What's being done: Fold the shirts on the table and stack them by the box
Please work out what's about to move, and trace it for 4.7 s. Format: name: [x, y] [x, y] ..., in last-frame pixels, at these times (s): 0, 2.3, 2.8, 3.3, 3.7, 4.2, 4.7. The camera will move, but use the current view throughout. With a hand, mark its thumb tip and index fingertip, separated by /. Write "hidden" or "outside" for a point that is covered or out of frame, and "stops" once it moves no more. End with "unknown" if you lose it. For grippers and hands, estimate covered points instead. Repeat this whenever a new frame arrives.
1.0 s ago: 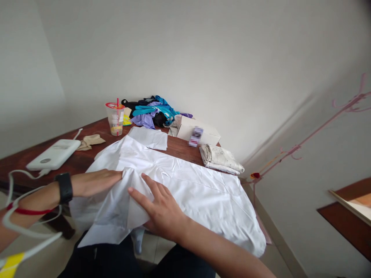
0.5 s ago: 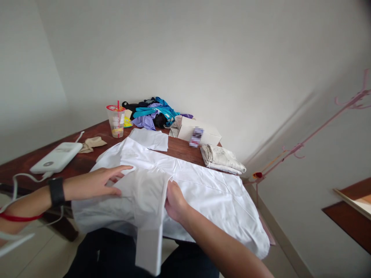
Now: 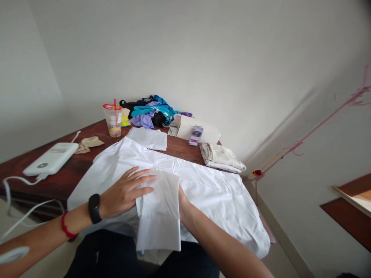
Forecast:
left hand: [138, 190]/[155, 192] [144, 143]/[136, 147] [160, 149]/[159, 146] [176, 193]/[176, 188] [172, 177]/[171, 167] [176, 161]/[174, 159] [179, 156]/[177, 151]
right hand: [160, 179]/[152, 182] [253, 165]/[252, 163] [245, 172]/[244, 176] [239, 177]/[242, 181] [239, 176]/[238, 177] [240, 173]/[240, 176] [242, 174]/[242, 177]

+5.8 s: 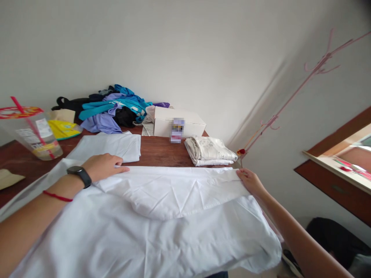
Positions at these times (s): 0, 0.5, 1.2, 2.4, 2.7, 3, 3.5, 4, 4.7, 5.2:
white long-sleeved shirt: [155, 224] [150, 225] [148, 222] [148, 241] [155, 237] [156, 233] [160, 241] [159, 241] stops
left hand: [129, 167]/[115, 170] [105, 165]/[99, 165] [94, 156]/[94, 157] [144, 259]/[142, 216] [149, 210]/[144, 208] [141, 192]/[138, 200] [137, 211]/[137, 210] [123, 183]/[129, 181] [153, 200]/[142, 190] [139, 204]/[147, 185]
right hand: [236, 172]/[236, 175] [234, 171]/[234, 174] [232, 172]/[234, 170] [181, 192]/[175, 184] [147, 183]/[143, 181] [153, 178]/[148, 180] [156, 176]/[151, 179] [152, 201]/[142, 180] [154, 193]/[146, 187] [149, 204]/[143, 193]

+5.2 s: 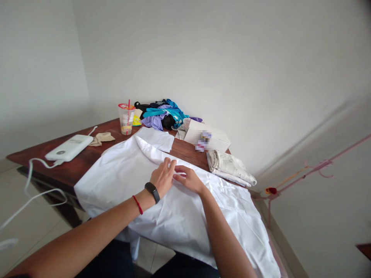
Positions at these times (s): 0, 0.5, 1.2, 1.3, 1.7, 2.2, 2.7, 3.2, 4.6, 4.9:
white long-sleeved shirt: [172, 202] [173, 203] [180, 200] [179, 201] [177, 199] [176, 197] [174, 197] [168, 196] [167, 200] [167, 198]
left hand: [167, 174]/[175, 165] [161, 185]/[167, 177] [148, 160]/[152, 159] [148, 157]/[151, 156] [143, 156]/[149, 151] [145, 152]/[148, 150] [158, 167]/[162, 154] [154, 169]/[160, 152] [157, 164]/[156, 154] [145, 155]/[145, 148]
right hand: [174, 175]/[171, 168] [170, 181]/[167, 172] [161, 195]/[162, 170] [161, 195]/[162, 170] [166, 186]/[164, 185] [160, 190]/[160, 176] [169, 174]/[172, 166] [199, 177]/[202, 170] [220, 189]/[222, 181] [220, 189]/[223, 181]

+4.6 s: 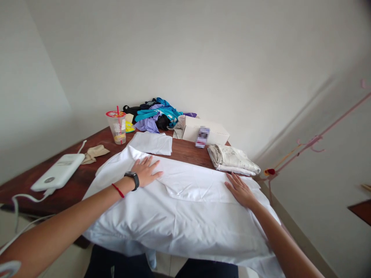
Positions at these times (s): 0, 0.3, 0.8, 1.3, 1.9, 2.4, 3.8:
left hand: [160, 171]/[157, 160] [146, 164]/[144, 156] [134, 148]/[128, 151] [134, 146]/[126, 150] [134, 148]/[126, 152] [133, 149]/[126, 149] [184, 246]/[191, 221]
right hand: [226, 184]/[227, 175] [227, 184]/[228, 175] [226, 183]/[227, 175] [226, 183]/[227, 175] [226, 183]/[227, 175] [226, 183]/[227, 175] [293, 276]/[281, 274]

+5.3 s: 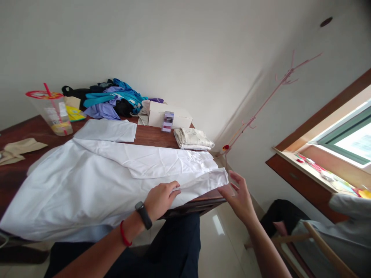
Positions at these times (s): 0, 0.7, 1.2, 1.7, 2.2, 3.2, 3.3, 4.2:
white long-sleeved shirt: [139, 178] [136, 183] [137, 188] [138, 184] [140, 185] [137, 184] [136, 177] [143, 169]
left hand: [180, 191]/[179, 191] [185, 204]/[187, 202] [183, 210]/[188, 203] [142, 222]/[147, 223] [47, 242]/[38, 240] outside outside [72, 163]/[69, 159]
right hand: [220, 187]/[228, 174] [204, 177]/[203, 161] unknown

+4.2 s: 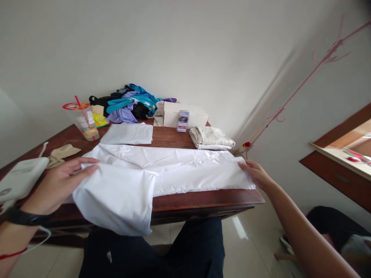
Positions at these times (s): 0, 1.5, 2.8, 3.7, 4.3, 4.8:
right hand: [238, 163]/[235, 165] [229, 159]/[231, 161] [133, 232]/[125, 204] [211, 172]/[212, 175] [220, 157]/[220, 159] [223, 159]/[221, 159]

